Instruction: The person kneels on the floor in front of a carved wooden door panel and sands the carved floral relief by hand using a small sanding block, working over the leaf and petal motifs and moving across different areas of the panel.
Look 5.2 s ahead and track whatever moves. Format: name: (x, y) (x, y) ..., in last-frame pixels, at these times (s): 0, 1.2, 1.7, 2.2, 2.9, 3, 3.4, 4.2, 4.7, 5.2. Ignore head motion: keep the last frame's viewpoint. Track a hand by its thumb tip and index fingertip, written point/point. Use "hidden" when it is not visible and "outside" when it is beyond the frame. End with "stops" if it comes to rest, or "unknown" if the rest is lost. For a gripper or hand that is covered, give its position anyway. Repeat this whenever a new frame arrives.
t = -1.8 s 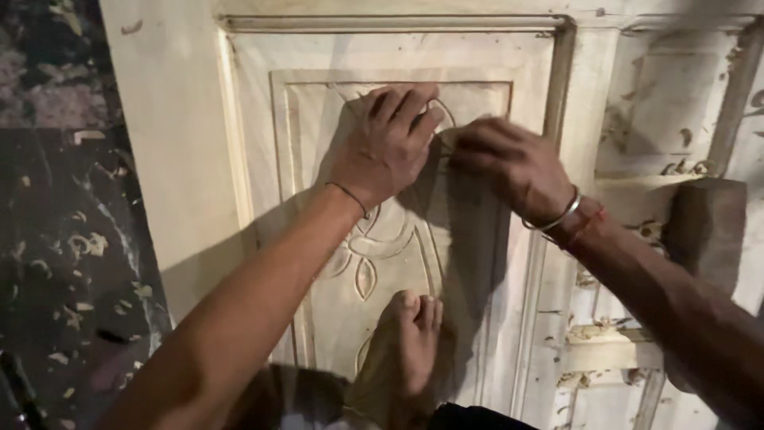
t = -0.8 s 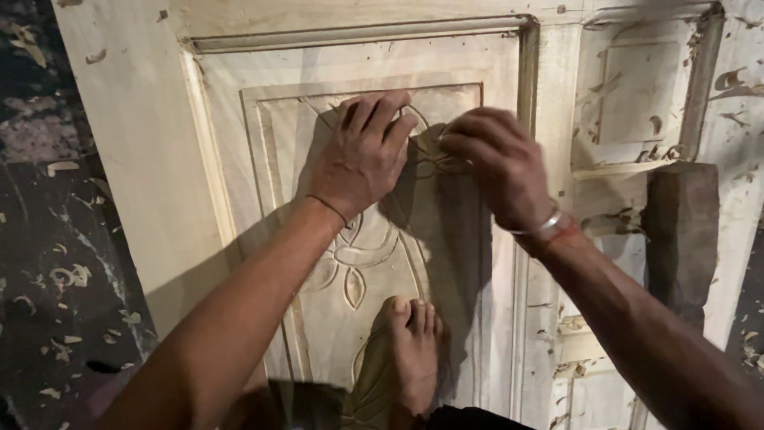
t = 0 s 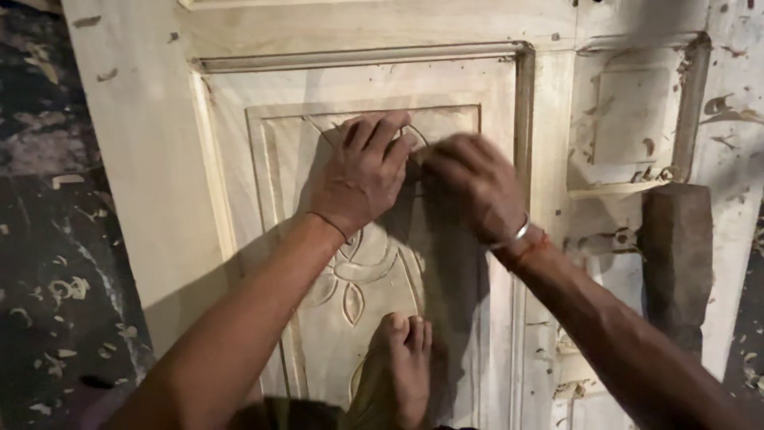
small folded piece of sandpaper: (423, 159) (425, 159) (437, 152) (472, 195) (447, 149) (442, 151) (428, 157) (428, 155) (432, 155) (420, 117)
left hand: (402, 161)/(410, 138) (402, 155)/(408, 133) (401, 150)/(409, 130) (433, 215)/(454, 187) (449, 161)/(437, 152) (449, 151)/(433, 151) (449, 156)/(435, 150) (440, 159)/(427, 160) (440, 164)/(422, 164) (422, 133)/(409, 118)
right hand: (442, 172)/(429, 148) (445, 182)/(428, 153) (460, 155)/(454, 132) (465, 193)/(447, 202) (490, 195)/(487, 192) (484, 197)/(483, 193) (482, 201)/(480, 196) (482, 201)/(481, 194) (483, 199)/(482, 195) (484, 190)/(483, 184)

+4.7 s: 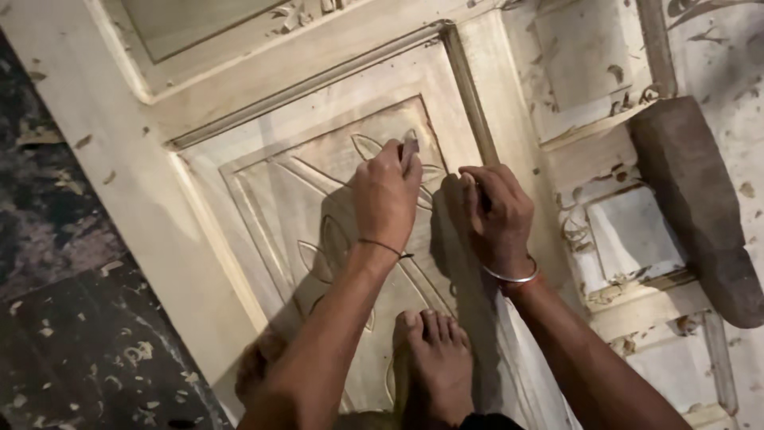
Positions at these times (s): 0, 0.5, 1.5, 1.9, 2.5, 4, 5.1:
small folded piece of sandpaper: (408, 150) (383, 119) (349, 135) (387, 149) (391, 183) (448, 202) (439, 198)
left hand: (417, 156)/(403, 161) (388, 134)/(374, 124) (340, 159)/(334, 147) (364, 167)/(380, 157) (361, 186)/(366, 177) (376, 172)/(374, 154) (379, 174)/(377, 149)
right hand: (468, 177)/(466, 173) (466, 168)/(464, 163) (480, 160)/(485, 145) (477, 154)/(480, 142) (376, 209)/(370, 171) (447, 198)/(433, 196) (454, 200)/(432, 186)

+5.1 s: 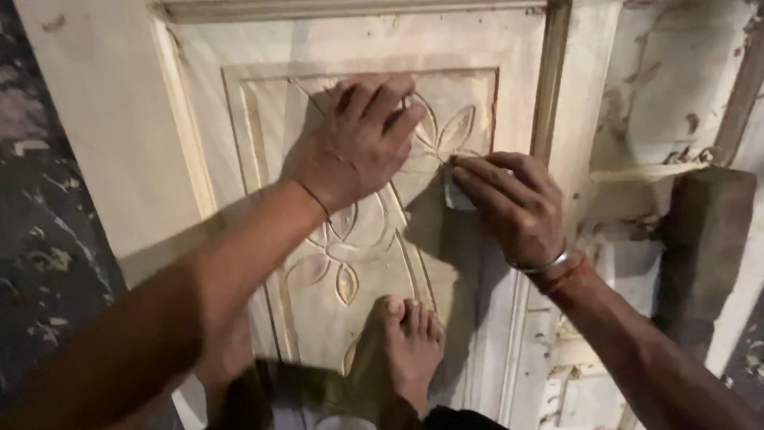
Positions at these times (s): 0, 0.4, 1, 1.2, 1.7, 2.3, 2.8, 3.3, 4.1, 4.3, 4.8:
small folded piece of sandpaper: (460, 185) (479, 184) (477, 184) (455, 176) (457, 176) (443, 178) (457, 181) (470, 185) (489, 145) (475, 148) (487, 166)
right hand: (474, 192)/(458, 170) (482, 180)/(475, 163) (477, 178)/(462, 162) (462, 183)/(446, 165) (471, 183)/(457, 162) (472, 191)/(455, 165) (482, 188)/(461, 163) (469, 180)/(450, 161) (491, 155)/(492, 142) (486, 155)/(479, 140) (483, 155)/(489, 154)

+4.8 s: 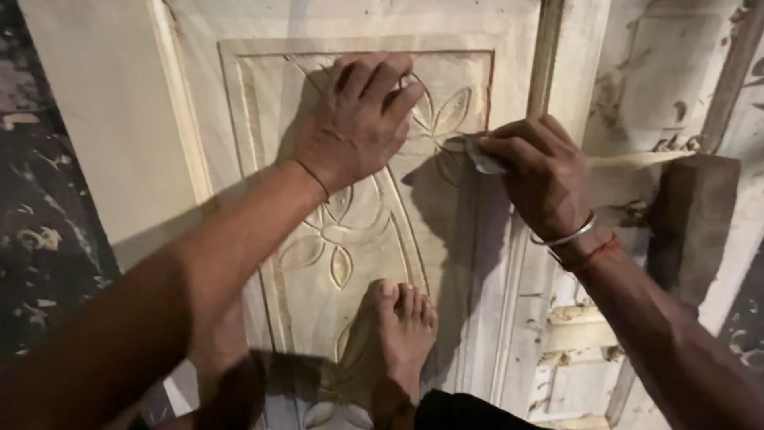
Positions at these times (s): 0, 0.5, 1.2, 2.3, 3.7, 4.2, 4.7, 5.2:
small folded piece of sandpaper: (482, 154) (467, 146) (433, 151) (443, 157) (476, 139) (479, 149) (501, 150) (479, 162)
right hand: (478, 143)/(484, 142) (476, 143)/(466, 134) (455, 146)/(441, 137) (457, 142)/(457, 139) (478, 142)/(488, 126) (474, 145)/(478, 136) (502, 153)/(507, 151) (475, 149)/(472, 146)

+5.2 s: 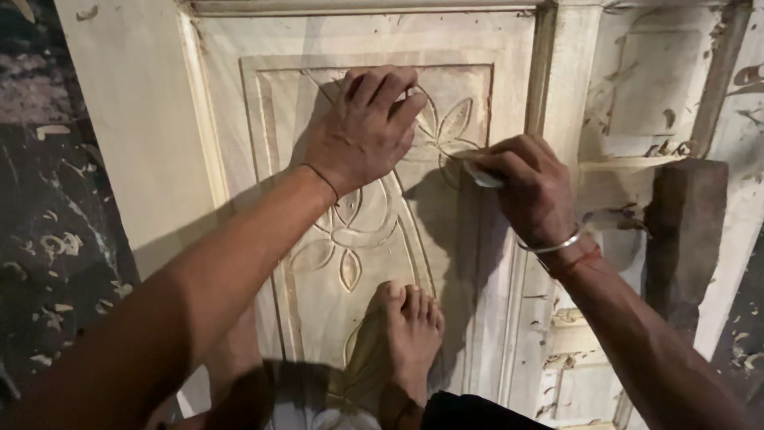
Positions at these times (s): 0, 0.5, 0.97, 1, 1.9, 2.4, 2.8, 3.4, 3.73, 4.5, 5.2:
small folded piece of sandpaper: (480, 171) (454, 151) (467, 166) (465, 164) (474, 158) (452, 162) (460, 164) (452, 157) (494, 162) (472, 171) (467, 174)
right hand: (476, 159)/(473, 155) (463, 161)/(457, 149) (458, 167)/(456, 155) (459, 165)/(458, 154) (471, 155)/(469, 145) (477, 165)/(473, 163) (467, 166)/(465, 163) (464, 163)/(464, 163) (495, 162)/(500, 160) (467, 173)/(474, 168) (460, 180)/(470, 176)

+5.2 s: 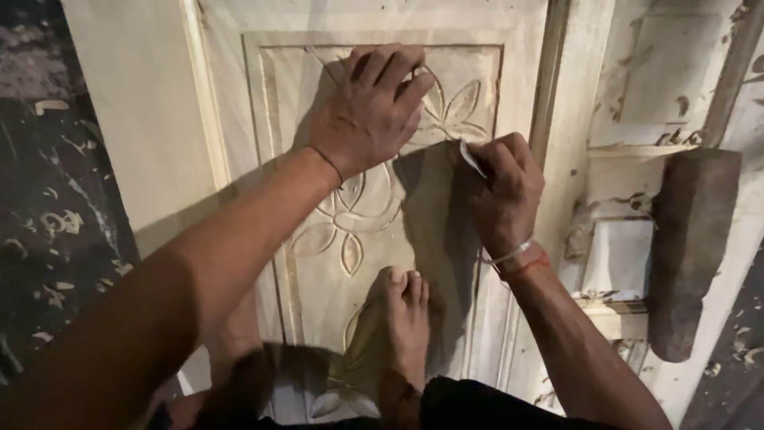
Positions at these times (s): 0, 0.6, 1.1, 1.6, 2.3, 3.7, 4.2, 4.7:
small folded piece of sandpaper: (474, 160) (495, 179) (469, 147) (484, 168) (473, 143) (465, 191) (447, 163) (466, 171)
right hand: (466, 166)/(477, 163) (477, 178)/(491, 180) (461, 156)/(486, 169) (467, 152)/(487, 168) (460, 151)/(479, 156) (468, 191)/(459, 163) (467, 185)/(454, 151) (472, 184)/(458, 159)

